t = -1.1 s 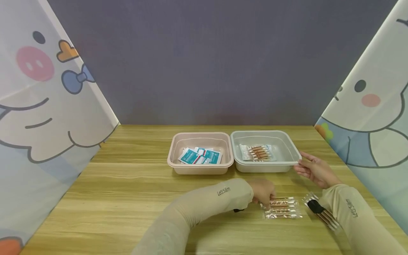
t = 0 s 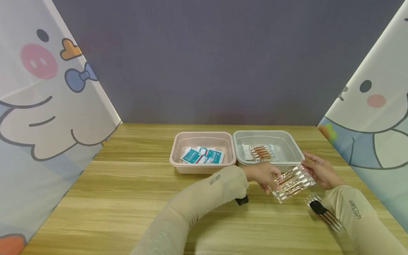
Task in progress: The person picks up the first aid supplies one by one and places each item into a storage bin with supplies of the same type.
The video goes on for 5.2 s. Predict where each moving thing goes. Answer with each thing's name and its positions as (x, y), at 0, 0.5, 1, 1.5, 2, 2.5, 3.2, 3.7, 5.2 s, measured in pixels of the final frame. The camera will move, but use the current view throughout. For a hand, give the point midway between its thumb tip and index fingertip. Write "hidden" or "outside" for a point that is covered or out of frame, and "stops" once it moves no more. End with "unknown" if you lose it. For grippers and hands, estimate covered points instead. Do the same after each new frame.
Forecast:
clear packet of brown cotton swabs: (293, 183) (289, 165) (272, 147) (263, 139) (259, 133) (258, 140) (250, 155) stops
left hand: (284, 190) (282, 173) (272, 154) (266, 145) (264, 141) (264, 148) (254, 143) (214, 143) (167, 159)

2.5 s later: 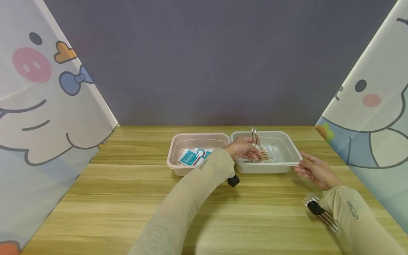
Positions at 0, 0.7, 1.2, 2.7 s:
clear packet of brown cotton swabs: (256, 141) (247, 156) stops
left hand: (261, 149) (251, 144) (211, 144) (164, 161)
right hand: (304, 159) (303, 159) (306, 159) (321, 197)

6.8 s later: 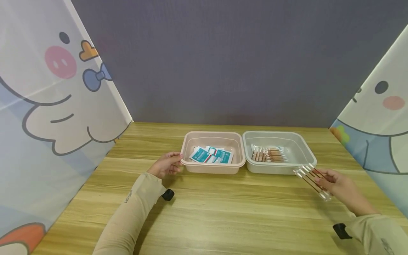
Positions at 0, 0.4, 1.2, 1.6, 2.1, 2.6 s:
clear packet of brown cotton swabs: (314, 182) (308, 173) (297, 160) (291, 156) (285, 149) (279, 143)
right hand: (318, 178) (313, 171) (298, 157) (295, 152) (289, 146) (279, 140)

